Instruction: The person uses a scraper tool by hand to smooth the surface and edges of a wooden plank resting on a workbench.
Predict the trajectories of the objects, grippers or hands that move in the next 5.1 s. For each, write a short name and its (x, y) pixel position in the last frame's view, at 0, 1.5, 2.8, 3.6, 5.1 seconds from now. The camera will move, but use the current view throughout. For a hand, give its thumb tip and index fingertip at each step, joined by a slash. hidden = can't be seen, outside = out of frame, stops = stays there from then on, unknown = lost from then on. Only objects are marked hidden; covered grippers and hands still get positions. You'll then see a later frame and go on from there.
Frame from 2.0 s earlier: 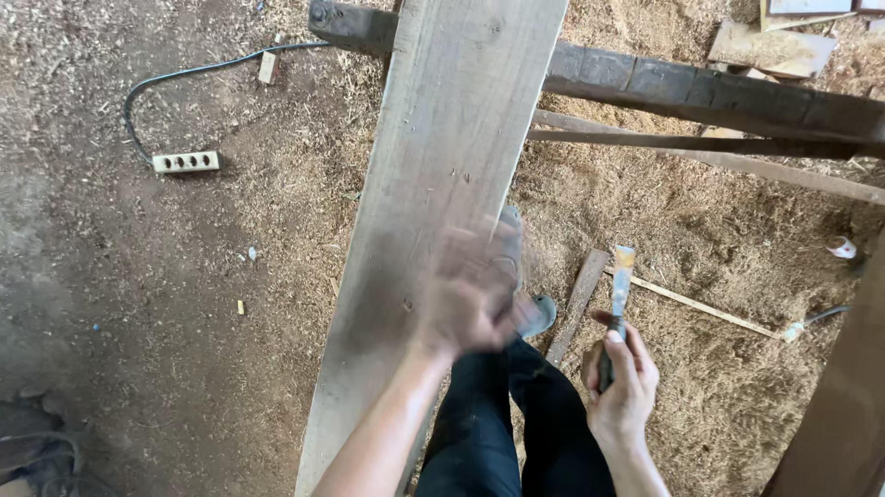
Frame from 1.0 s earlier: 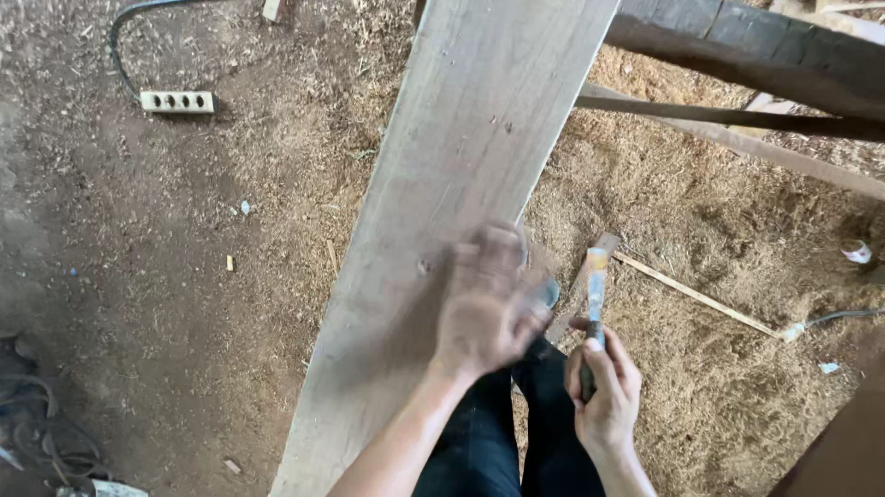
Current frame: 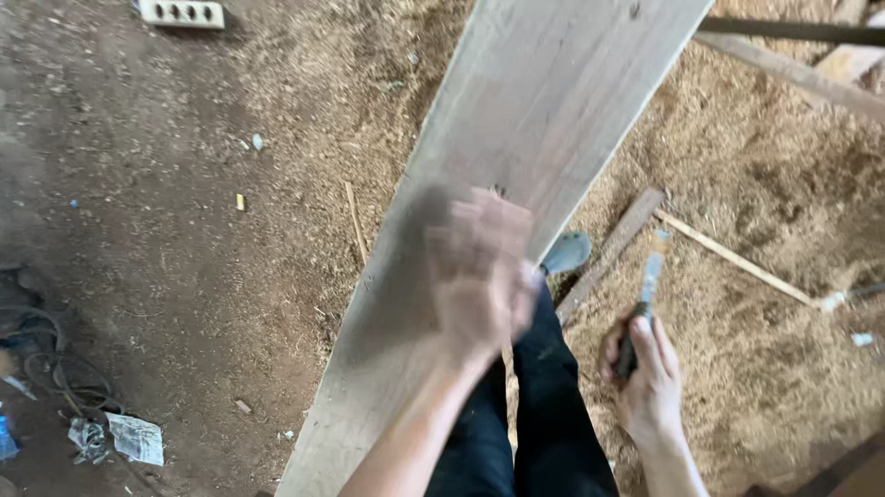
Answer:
rusty metal scraper with dark handle: (644, 301) (515, 361) (550, 290) (579, 240) (619, 190)
left hand: (548, 278)/(541, 224) (480, 295)/(485, 259) (515, 234)/(518, 179) (490, 253)/(489, 202) (566, 150)/(569, 92)
right hand: (640, 326)/(624, 325) (513, 363)/(498, 361) (540, 324)/(520, 326) (570, 254)/(543, 264) (616, 196)/(583, 210)

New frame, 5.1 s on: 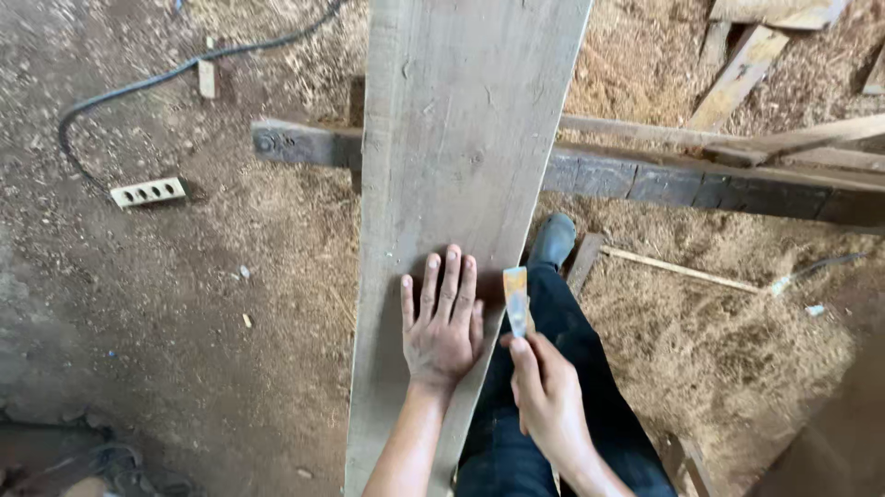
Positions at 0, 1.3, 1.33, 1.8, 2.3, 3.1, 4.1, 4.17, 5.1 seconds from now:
rusty metal scraper with dark handle: (520, 331) (530, 282) (531, 282) (527, 311) (528, 295) (525, 309) (527, 301) (525, 322) (521, 346)
right hand: (516, 343)/(497, 348) (528, 315)/(513, 328) (529, 312)/(513, 326) (527, 312)/(515, 331) (526, 309)/(518, 321) (518, 309)/(517, 329) (523, 326)/(508, 313) (527, 332)/(507, 312) (524, 351)/(503, 334)

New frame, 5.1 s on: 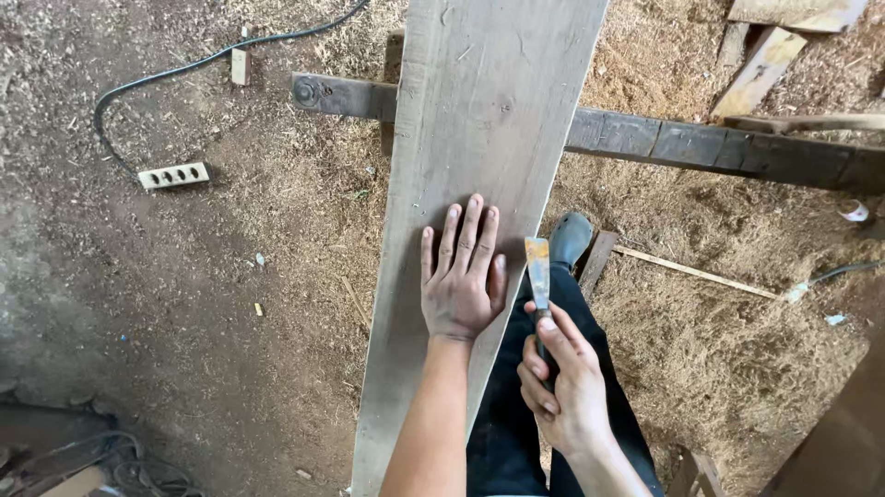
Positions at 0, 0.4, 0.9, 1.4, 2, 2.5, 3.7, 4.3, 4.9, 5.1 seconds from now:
rusty metal scraper with dark handle: (542, 308) (541, 297) (548, 271) (530, 294) (536, 298) (553, 233) (525, 291) (535, 292) stops
right hand: (545, 312)/(524, 298) (547, 299)/(527, 289) (551, 283)/(531, 272) (540, 310)/(524, 306) (538, 292)/(521, 285) (551, 260)/(533, 254) (539, 303)/(520, 304) (539, 284)/(520, 283) (557, 289)/(528, 307) (547, 295)/(523, 317)

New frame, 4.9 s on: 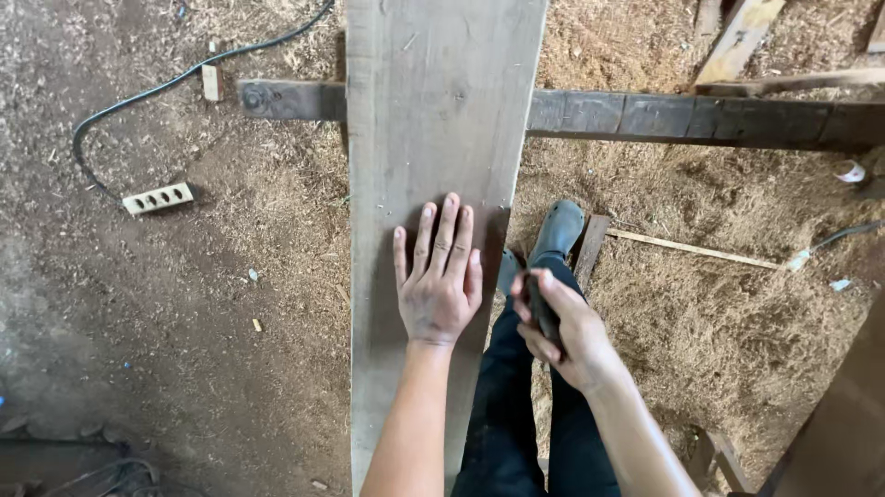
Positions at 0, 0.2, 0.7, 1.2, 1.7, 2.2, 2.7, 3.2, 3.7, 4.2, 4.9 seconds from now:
rusty metal scraper with dark handle: (531, 286) (526, 289) (533, 269) (526, 297) (523, 305) (508, 316) (522, 321) (505, 328) (517, 324) (510, 309) (517, 244)
right hand: (549, 282)/(520, 302) (538, 288)/(516, 313) (532, 278)/(526, 302) (526, 314)/(530, 335) (518, 308)/(526, 329) (510, 331)/(519, 350) (512, 317)/(520, 329) (505, 361)/(492, 346) (511, 348)/(505, 339) (495, 320)/(494, 322) (500, 260)/(498, 268)

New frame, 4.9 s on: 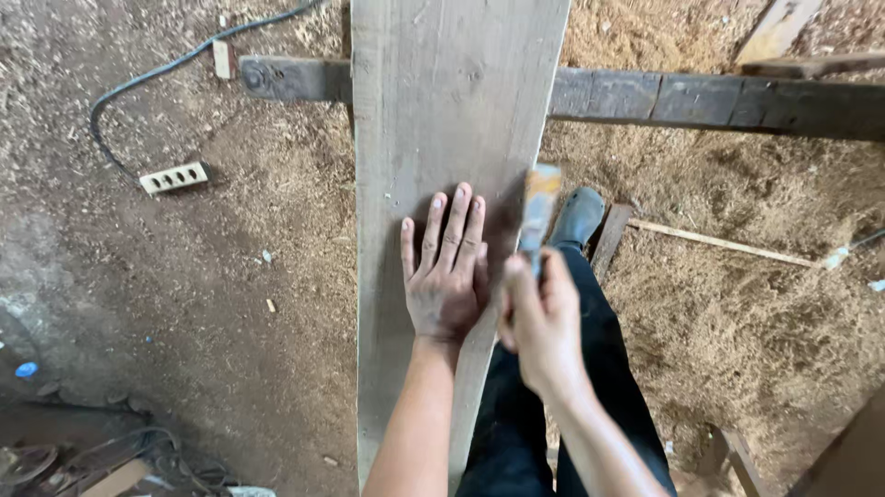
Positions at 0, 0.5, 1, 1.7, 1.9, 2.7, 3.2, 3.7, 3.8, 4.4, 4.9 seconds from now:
rusty metal scraper with dark handle: (531, 244) (537, 229) (532, 275) (529, 291) (519, 291) (536, 270) (537, 268) (529, 300) (547, 254) (507, 306) (564, 308)
right hand: (513, 261)/(510, 268) (516, 267)/(513, 273) (525, 269)/(504, 277) (530, 290)/(517, 315) (520, 288)/(513, 317) (528, 281)/(528, 316) (528, 280)/(525, 312) (523, 293)/(521, 323) (536, 288)/(532, 320) (503, 317)/(509, 347) (550, 344)/(556, 320)

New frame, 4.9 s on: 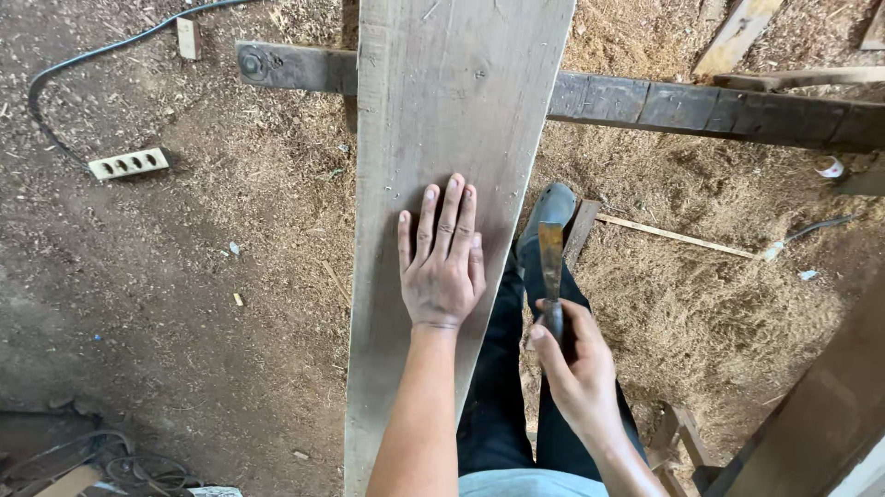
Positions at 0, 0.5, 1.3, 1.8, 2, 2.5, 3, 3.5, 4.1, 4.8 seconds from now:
rusty metal scraper with dark handle: (552, 297) (531, 296) (529, 284) (525, 260) (532, 279) (537, 250) (534, 229) (515, 301) (526, 262) (521, 259)
right hand: (540, 331)/(544, 309) (528, 332)/(528, 313) (521, 288)/(512, 275) (538, 292)/(514, 289) (540, 284)/(512, 286) (546, 266)/(519, 269) (542, 250)/(519, 255) (506, 322)/(503, 330) (514, 271)/(508, 285) (514, 273)/(496, 277)

